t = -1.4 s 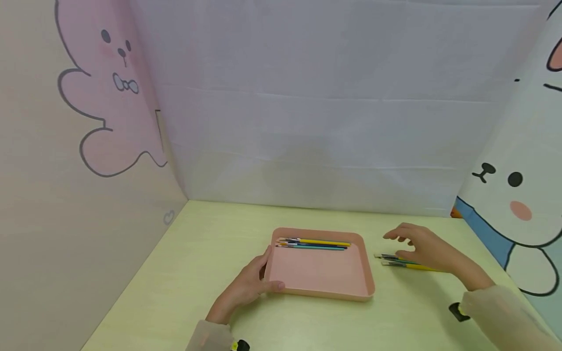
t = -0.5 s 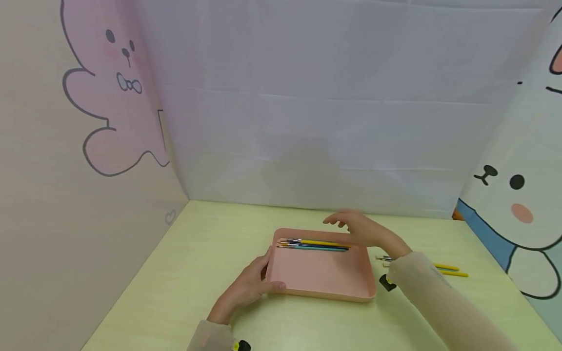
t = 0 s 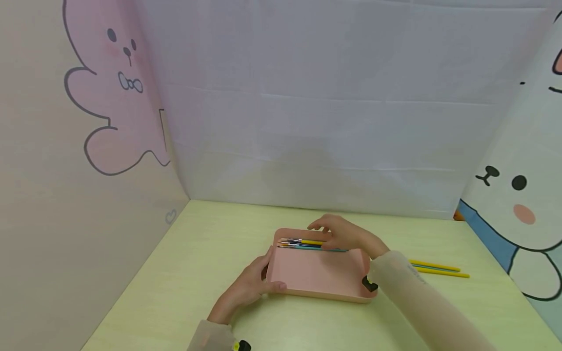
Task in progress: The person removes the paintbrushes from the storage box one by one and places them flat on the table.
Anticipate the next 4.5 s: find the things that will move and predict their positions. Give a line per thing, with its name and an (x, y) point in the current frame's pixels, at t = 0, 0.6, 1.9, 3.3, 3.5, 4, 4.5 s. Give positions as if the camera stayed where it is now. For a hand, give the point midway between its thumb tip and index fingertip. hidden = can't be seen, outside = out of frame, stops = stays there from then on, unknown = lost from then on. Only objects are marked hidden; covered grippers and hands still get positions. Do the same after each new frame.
teal paintbrush: (313, 249) (311, 249) (311, 255) (341, 239) (355, 241) (385, 247) (410, 257)
right hand: (314, 238) (306, 249) (309, 253) (346, 240) (357, 242) (383, 249) (408, 260)

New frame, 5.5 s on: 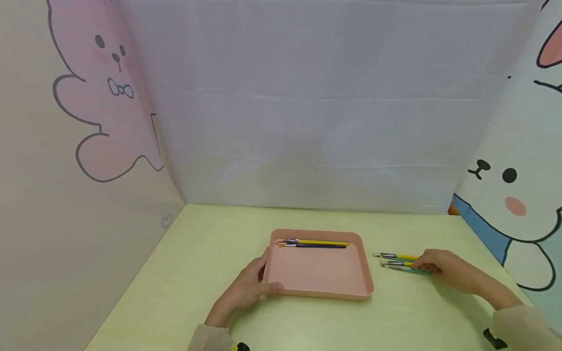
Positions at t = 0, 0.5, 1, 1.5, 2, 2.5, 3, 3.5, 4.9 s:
dark blue paintbrush: (313, 247) (313, 247) (313, 247) (313, 247) (313, 247) (313, 247) (313, 247) (303, 244) (302, 252)
right hand: (419, 273) (417, 270) (416, 266) (381, 245) (343, 232) (317, 234) (308, 244) (308, 247) (311, 251)

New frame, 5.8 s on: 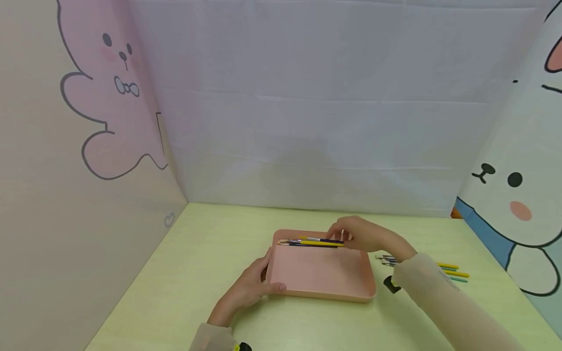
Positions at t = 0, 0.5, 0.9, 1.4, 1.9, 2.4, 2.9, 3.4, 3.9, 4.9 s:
dark blue paintbrush: (334, 241) (365, 245) (396, 253) (416, 263) (422, 271) stops
right hand: (334, 242) (367, 247) (393, 256) (412, 264) (417, 273) (416, 273) (418, 274) (402, 258) (361, 242) (308, 248)

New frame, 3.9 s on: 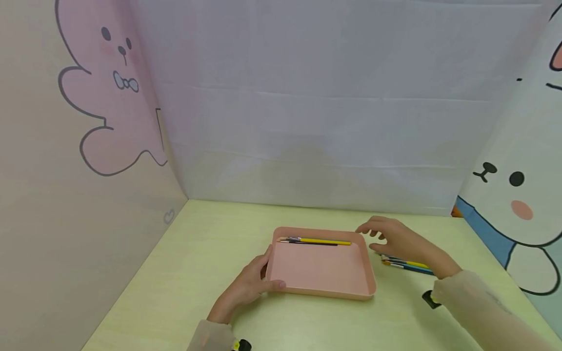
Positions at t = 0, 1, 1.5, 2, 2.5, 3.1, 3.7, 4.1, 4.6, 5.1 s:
thin black paintbrush: (308, 244) (308, 244) (307, 243) (307, 244) (307, 246) (307, 253) (308, 253) (309, 253) (310, 255) (326, 244)
right hand: (362, 241) (309, 246) (304, 250) (305, 250) (305, 251) (309, 254) (311, 252) (311, 251) (312, 252) (326, 243)

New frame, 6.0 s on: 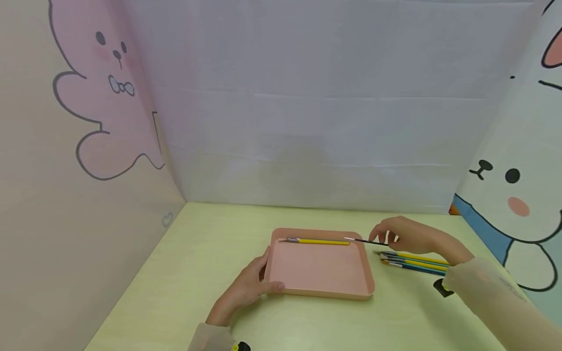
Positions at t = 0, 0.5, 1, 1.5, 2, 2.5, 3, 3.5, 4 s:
thin black paintbrush: (376, 243) (402, 256) (420, 268) (421, 272) (421, 271) (421, 269) (441, 265) stops
right hand: (377, 244) (404, 259) (417, 270) (419, 274) (421, 273) (422, 269) (390, 245) (350, 229) (320, 234)

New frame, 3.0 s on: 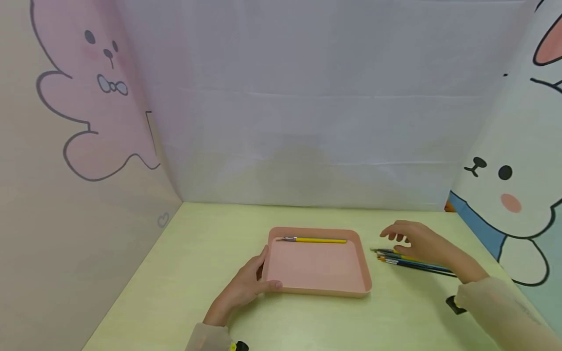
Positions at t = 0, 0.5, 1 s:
right hand: (385, 244) (345, 230) (316, 236)

